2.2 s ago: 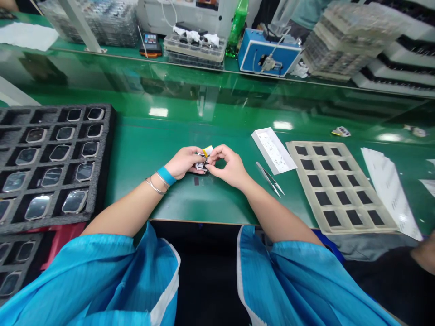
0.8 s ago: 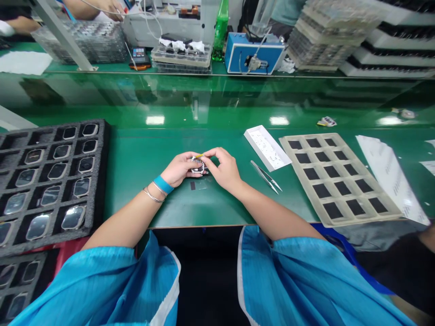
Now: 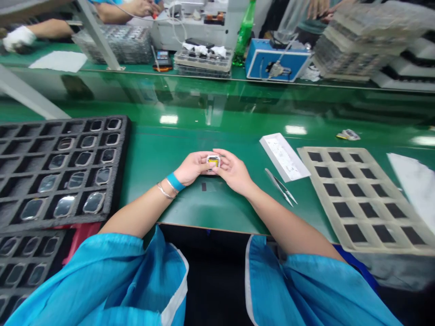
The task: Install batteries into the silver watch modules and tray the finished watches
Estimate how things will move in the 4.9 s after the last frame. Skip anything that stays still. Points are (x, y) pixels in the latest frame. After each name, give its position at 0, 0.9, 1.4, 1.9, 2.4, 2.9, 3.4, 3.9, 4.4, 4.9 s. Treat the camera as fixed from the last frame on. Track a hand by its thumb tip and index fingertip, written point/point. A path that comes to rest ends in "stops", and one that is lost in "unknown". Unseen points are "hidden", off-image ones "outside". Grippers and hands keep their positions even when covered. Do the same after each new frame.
silver watch module with battery: (213, 161) (69, 118) hidden hidden hidden (76, 127) stops
silver watch module with battery: (349, 135) (349, 135) (349, 135) (336, 127) (325, 120) (236, 137) (215, 151) stops
left hand: (221, 165)/(220, 157) (86, 123)/(70, 118) unknown
right hand: (210, 168)/(211, 152) (215, 158)/(217, 153) (264, 121)/(261, 115) (338, 122)/(340, 126) (318, 120)/(328, 117) (233, 135)/(241, 123) (217, 154)/(217, 154) (219, 156)/(216, 156) (221, 156)/(216, 157) (251, 144)/(245, 145)

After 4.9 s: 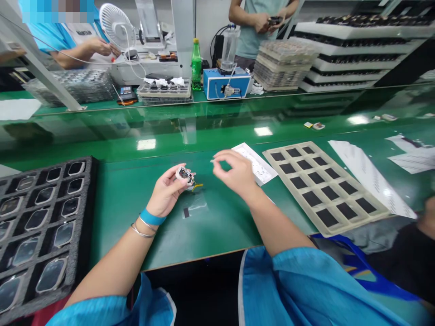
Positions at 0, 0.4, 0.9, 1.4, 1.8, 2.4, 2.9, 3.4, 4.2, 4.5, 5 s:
silver watch module with battery: (186, 177) (181, 177) (183, 180) (187, 183) (192, 189) (176, 177) (187, 184) (191, 188) (184, 190) (172, 187) (175, 188)
left hand: (189, 180)/(185, 165) (181, 180)/(181, 165) (185, 186)/(184, 170) (192, 189)/(188, 172) (193, 192)/(197, 179) (176, 176)/(177, 165) (189, 184)/(191, 174) (194, 187)/(195, 178) (189, 181)/(187, 180) (177, 180)/(178, 178) (181, 182)/(178, 182)
right hand: (218, 163)/(214, 165) (254, 155)/(247, 156) (192, 178)/(192, 173) (191, 178)/(192, 175) (190, 184)/(188, 182) (188, 191)/(188, 183) (197, 176)/(197, 168) (197, 177)/(192, 169) (194, 177)/(193, 169) (188, 210)/(188, 211) (185, 211)/(186, 214)

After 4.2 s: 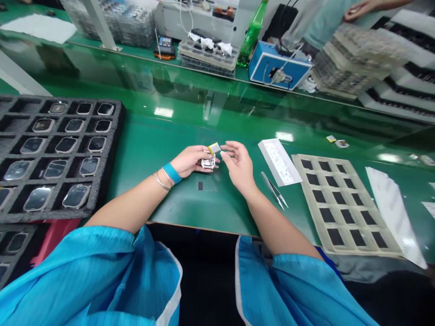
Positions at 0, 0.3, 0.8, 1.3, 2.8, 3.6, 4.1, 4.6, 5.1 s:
silver watch module with battery: (209, 161) (197, 155) (199, 157) (208, 161) (214, 161) (212, 160) (212, 154) (214, 155) (215, 157)
small black adhesive pad: (200, 186) (201, 185) (201, 183) (215, 160) hidden hidden hidden hidden hidden
left hand: (215, 155)/(212, 153) (202, 150)/(203, 149) (205, 154)/(202, 152) (215, 157)/(212, 156) (219, 166)/(219, 156) (216, 160)/(217, 153) (216, 156)/(218, 148) (224, 158)/(221, 150) (225, 160)/(222, 154)
right hand: (221, 152)/(222, 145) (202, 183)/(203, 183) (202, 182)/(202, 185) (216, 161)/(221, 162) (219, 153)/(218, 153) (216, 155)/(212, 156) (216, 159)/(212, 154) (214, 162)/(214, 144) (211, 164)/(210, 147)

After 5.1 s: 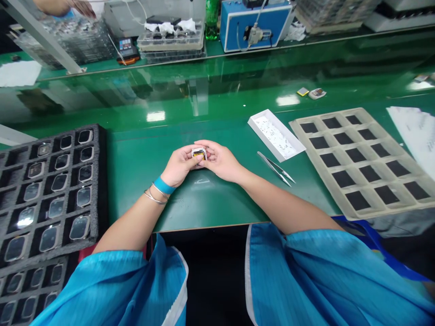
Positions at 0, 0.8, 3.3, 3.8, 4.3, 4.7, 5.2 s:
silver watch module with battery: (199, 155) (181, 143) hidden hidden hidden hidden hidden
left hand: (207, 155)/(206, 149) (189, 152)/(180, 133) unknown
right hand: (197, 163)/(192, 145) (208, 150)/(205, 142) unknown

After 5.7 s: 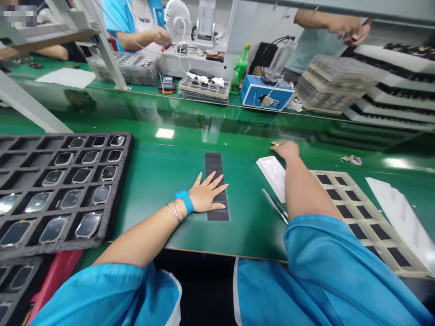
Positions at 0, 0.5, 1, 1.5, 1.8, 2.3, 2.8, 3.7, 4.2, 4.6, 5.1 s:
silver watch module with battery: (279, 146) (226, 179) (217, 175) stops
left hand: (225, 207)/(228, 185) (222, 170)/(227, 170) (226, 189)/(223, 172) (225, 193)/(221, 171) (227, 194)/(221, 172) (227, 192)/(219, 172) (228, 191)/(219, 172) (223, 181)/(218, 167) (226, 186)/(220, 171) (226, 186)/(220, 172) (221, 181)/(219, 168)
right hand: (267, 136)/(274, 145) (224, 185)/(222, 174) (229, 179)/(227, 179) (224, 184)/(222, 183) (224, 183)/(221, 184) (223, 183)/(221, 183) (225, 182)/(222, 184) (245, 169)/(243, 166) (226, 180)/(225, 179) (225, 180)/(224, 180) (242, 186)/(235, 179)

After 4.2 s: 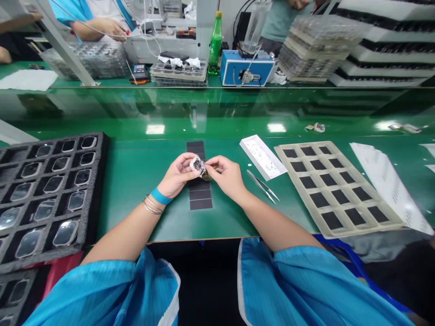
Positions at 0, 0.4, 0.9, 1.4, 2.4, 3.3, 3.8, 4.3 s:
silver watch module with battery: (198, 167) (199, 166) (197, 166) (203, 178) (199, 171) (200, 175) stops
left hand: (202, 173)/(197, 158) (203, 173)/(197, 159) (196, 168)/(195, 156) (208, 175)/(206, 170) (199, 167)/(198, 162) (205, 171)/(203, 167) stops
right hand: (205, 167)/(205, 166) (204, 167)/(203, 167) (215, 170)/(211, 165) (203, 167)/(199, 165) (209, 174)/(207, 175) (203, 174)/(212, 171) (203, 178)/(207, 173) (204, 179)/(205, 178)

